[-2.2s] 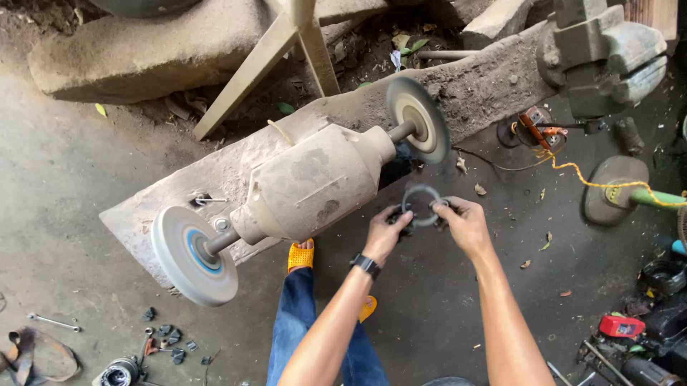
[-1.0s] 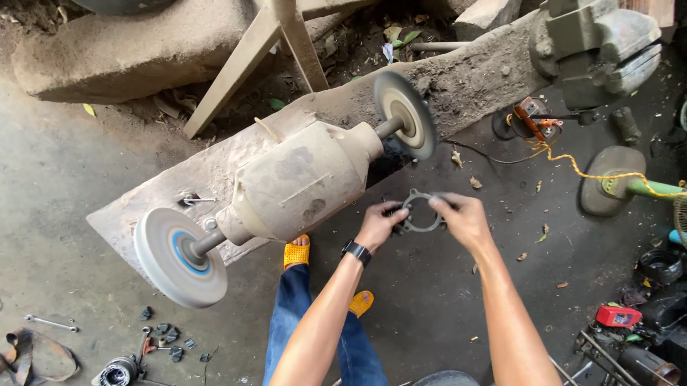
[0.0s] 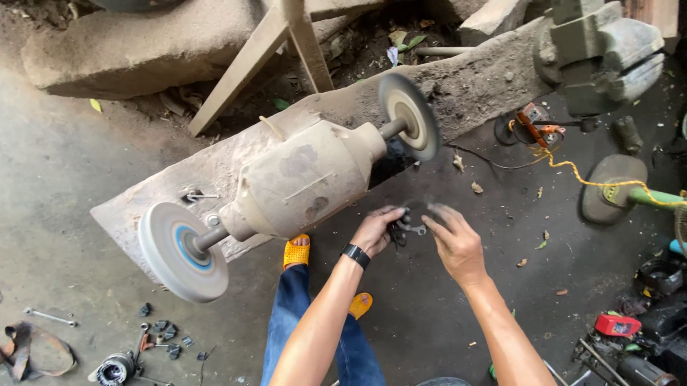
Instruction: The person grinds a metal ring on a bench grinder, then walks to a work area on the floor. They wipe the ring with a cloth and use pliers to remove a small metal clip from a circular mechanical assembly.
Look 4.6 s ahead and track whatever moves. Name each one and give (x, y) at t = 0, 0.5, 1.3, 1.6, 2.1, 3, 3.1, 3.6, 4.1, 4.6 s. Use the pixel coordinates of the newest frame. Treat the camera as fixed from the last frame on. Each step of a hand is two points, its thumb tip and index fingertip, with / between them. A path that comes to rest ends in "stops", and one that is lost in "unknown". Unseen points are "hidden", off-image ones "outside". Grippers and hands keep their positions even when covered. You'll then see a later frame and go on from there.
flat metal ring with three lugs: (416, 218) (442, 170) (432, 191) (431, 172) (424, 207) (424, 207) (424, 192) (413, 174) (334, 265) (503, 317)
left hand: (400, 209)/(405, 211) (426, 169)/(430, 166) (418, 195)/(419, 196) (420, 174)/(424, 168) (410, 210)/(410, 203) (406, 208)/(408, 205) (407, 195)/(409, 195) (402, 187)/(404, 183) (352, 288)/(350, 263) (496, 332)/(514, 325)
right hand: (431, 229)/(424, 215) (452, 170)/(452, 164) (436, 201)/(435, 199) (436, 168)/(441, 166) (439, 195)/(438, 189) (437, 202)/(435, 195) (453, 190)/(447, 187) (424, 181)/(429, 181) (248, 258)/(240, 259) (553, 378)/(548, 363)

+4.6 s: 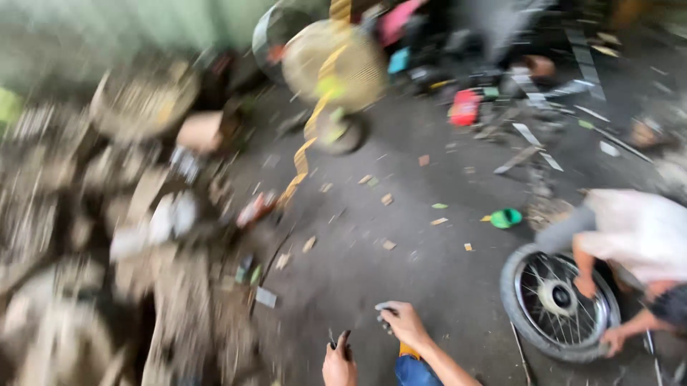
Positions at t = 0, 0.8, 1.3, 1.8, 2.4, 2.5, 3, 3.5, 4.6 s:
flat metal ring with three lugs: (333, 341) (558, 159) (679, 93) outside outside outside outside outside outside
left hand: (345, 348)/(344, 329) (537, 160)/(527, 164) (672, 86)/(668, 91) outside outside outside outside outside outside
right hand: (383, 312)/(376, 308) (600, 140)/(596, 141) outside outside outside outside outside outside outside

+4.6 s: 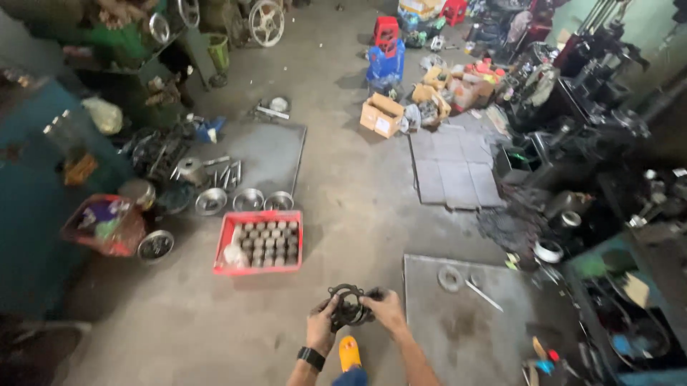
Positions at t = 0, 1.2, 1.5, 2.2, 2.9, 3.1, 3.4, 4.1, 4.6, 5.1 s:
flat metal ring with three lugs: (347, 303) (331, 45) (329, 19) outside outside outside outside outside outside outside
left hand: (334, 297)/(341, 298) (324, 52)/(329, 54) (325, 24)/(327, 28) outside outside outside outside outside outside outside
right hand: (362, 296)/(363, 295) (335, 40)/(336, 38) (331, 21)/(330, 17) outside outside outside outside outside outside outside

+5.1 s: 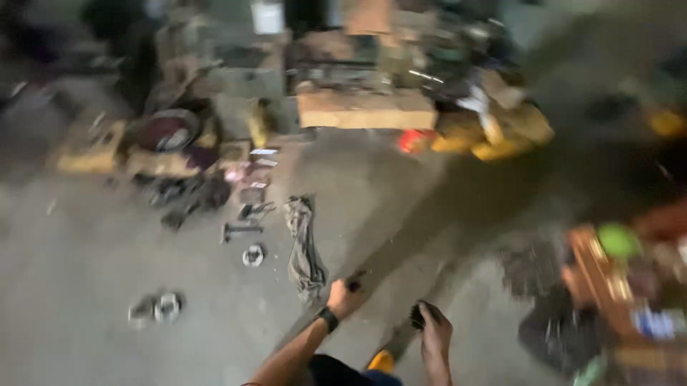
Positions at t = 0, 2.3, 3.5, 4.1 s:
flat metal ring with three lugs: (355, 280) hidden (248, 268) (246, 289)
olive-grey cloth: (304, 249) (304, 243) (283, 238) (283, 238)
left hand: (358, 289)/(364, 276) (324, 302)/(319, 314) (252, 270)/(246, 272) (246, 286)/(241, 288)
right hand: (424, 304)/(420, 305) (297, 195)/(294, 194) (284, 262)/(278, 268) (254, 240)/(251, 241)

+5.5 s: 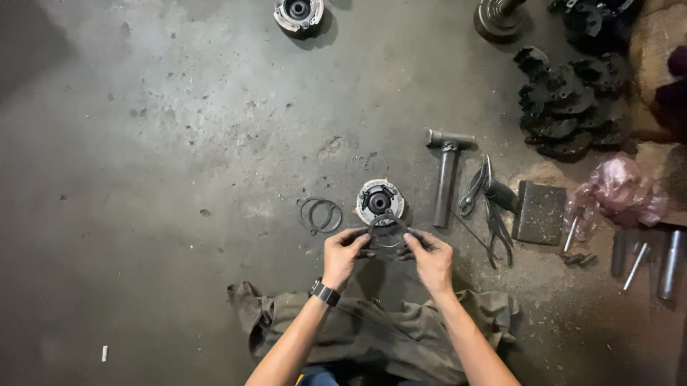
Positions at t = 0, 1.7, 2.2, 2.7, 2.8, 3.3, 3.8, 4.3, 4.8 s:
flat metal ring with three lugs: (388, 235) hidden hidden (275, 190) (282, 166) (269, 93) (293, 33) (332, 124) (368, 65)
purple cloth: (677, 61) (677, 61) outside outside outside (399, 67) (333, 145) (357, 141) (354, 114)
right hand: (407, 237)/(406, 230) outside outside unknown

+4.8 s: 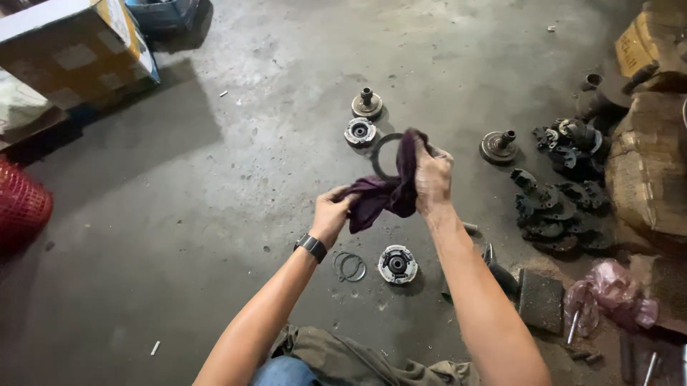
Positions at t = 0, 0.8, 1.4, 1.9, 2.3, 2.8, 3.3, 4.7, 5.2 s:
flat metal ring with three lugs: (393, 158) (361, 160) (354, 166) (375, 163) (343, 173) (349, 206) (342, 207) (350, 210) (351, 211)
purple cloth: (386, 191) (368, 188) (352, 193) (379, 196) (357, 177) (362, 223) (351, 224) (352, 217) (352, 223)
left hand: (357, 196)/(360, 188) (343, 188)/(345, 177) (333, 171)/(340, 167) (362, 187)/(371, 187) (308, 169)/(318, 171) (337, 191)/(344, 190) (327, 197)/(334, 199) (326, 209)/(333, 205) (329, 221)/(336, 215)
right hand: (411, 138)/(404, 147) (382, 151)/(376, 146) (370, 160)/(363, 159) (399, 146)/(394, 149) (400, 151)/(391, 147) (362, 199)/(353, 191) (360, 204)/(350, 197) (358, 190)/(354, 186) (357, 188)/(356, 194)

